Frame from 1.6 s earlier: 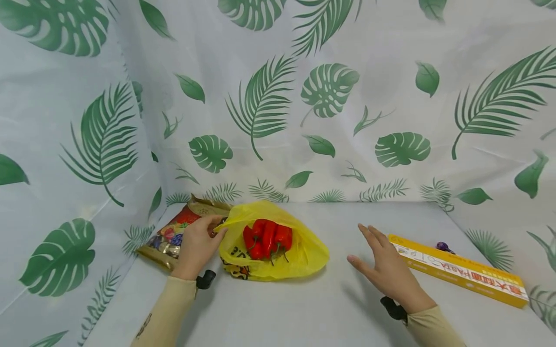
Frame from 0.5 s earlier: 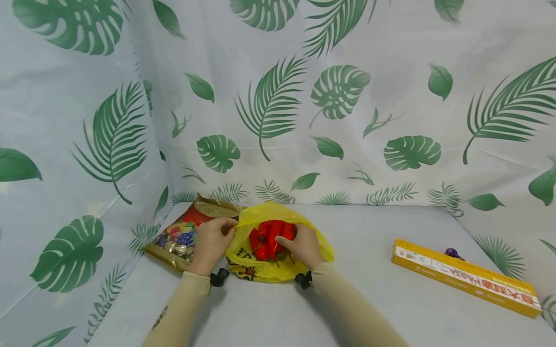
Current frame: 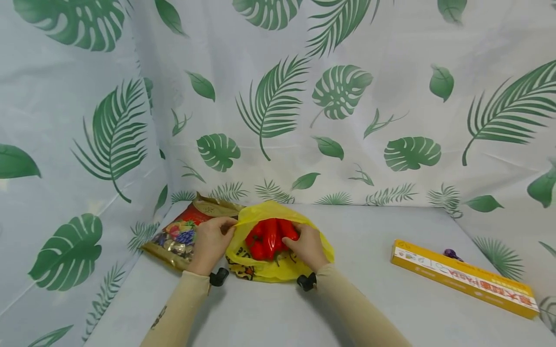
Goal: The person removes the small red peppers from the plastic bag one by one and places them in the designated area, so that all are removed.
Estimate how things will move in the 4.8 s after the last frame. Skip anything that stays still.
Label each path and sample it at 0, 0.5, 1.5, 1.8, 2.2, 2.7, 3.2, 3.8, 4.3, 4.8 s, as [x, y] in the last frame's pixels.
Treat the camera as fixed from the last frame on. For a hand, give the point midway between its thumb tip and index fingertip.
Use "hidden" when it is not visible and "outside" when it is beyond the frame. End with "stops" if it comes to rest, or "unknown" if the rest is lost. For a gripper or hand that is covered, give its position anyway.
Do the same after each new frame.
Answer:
red pepper: [288, 231] [303, 240] [392, 288] [402, 293] [405, 292] stops
right hand: [296, 230] [312, 242] [398, 293] [408, 297] [410, 297] [388, 279] [312, 257] [276, 235] [274, 233] [280, 229]

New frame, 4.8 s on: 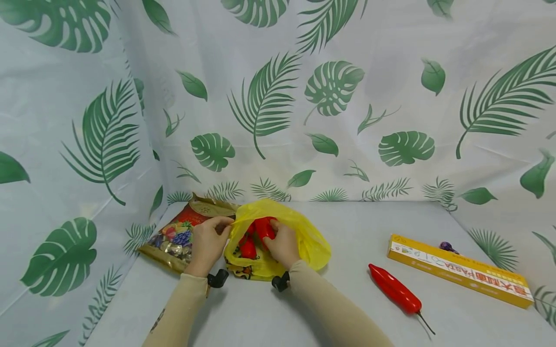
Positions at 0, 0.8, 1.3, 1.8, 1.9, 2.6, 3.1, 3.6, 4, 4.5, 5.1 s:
red pepper: [266, 230] [299, 246] [345, 273] [373, 289] [375, 291] [373, 294] [377, 295] [381, 296] stops
right hand: [276, 228] [310, 246] [355, 275] [383, 293] [387, 295] [385, 289] [347, 262] [303, 243] [288, 232] [285, 229] [292, 229]

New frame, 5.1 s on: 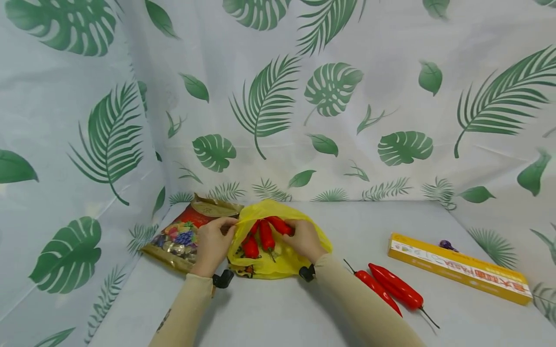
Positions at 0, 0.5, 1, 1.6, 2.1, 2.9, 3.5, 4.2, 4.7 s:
red pepper: [281, 227] [305, 250] [337, 287] [365, 301] [363, 298] [367, 297] [372, 297] stops
red pepper: [267, 235] [267, 235] [267, 235] [267, 235] [267, 235] [267, 235] [267, 235] [269, 233] [280, 241]
right hand: [293, 228] [322, 256] [353, 299] [382, 315] [382, 310] [317, 262] [280, 242] [278, 241] [293, 247]

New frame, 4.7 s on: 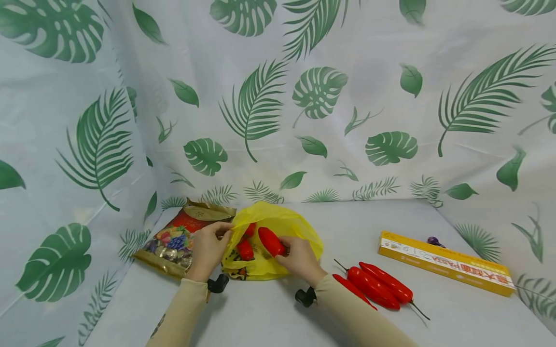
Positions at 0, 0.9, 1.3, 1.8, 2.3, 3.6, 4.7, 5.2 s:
red pepper: [272, 242] [315, 282] [335, 293] [335, 294] [337, 286] stops
red pepper: [245, 251] [245, 251] [245, 251] [245, 251] [245, 251] [243, 245] [277, 275] [300, 292]
right hand: [285, 247] [331, 292] [351, 306] [350, 308] [329, 279] [252, 249] [290, 281] [313, 302]

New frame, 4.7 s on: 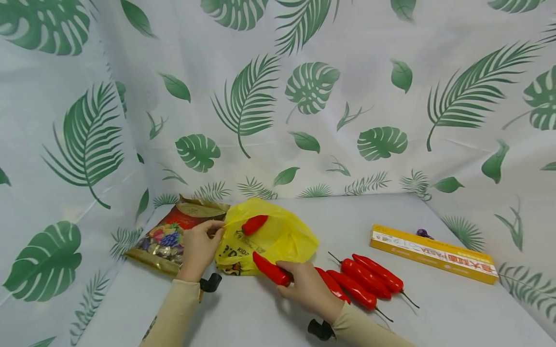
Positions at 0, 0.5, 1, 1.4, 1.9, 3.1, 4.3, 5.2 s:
red pepper: [271, 270] [296, 285] [316, 290] [318, 290] [297, 270] stops
red pepper: [255, 225] [255, 225] [255, 225] [255, 225] [255, 225] [251, 223] [251, 227] [281, 276]
right hand: [284, 275] [307, 295] [323, 303] [329, 303] [316, 287] [257, 226] [260, 231] [293, 283]

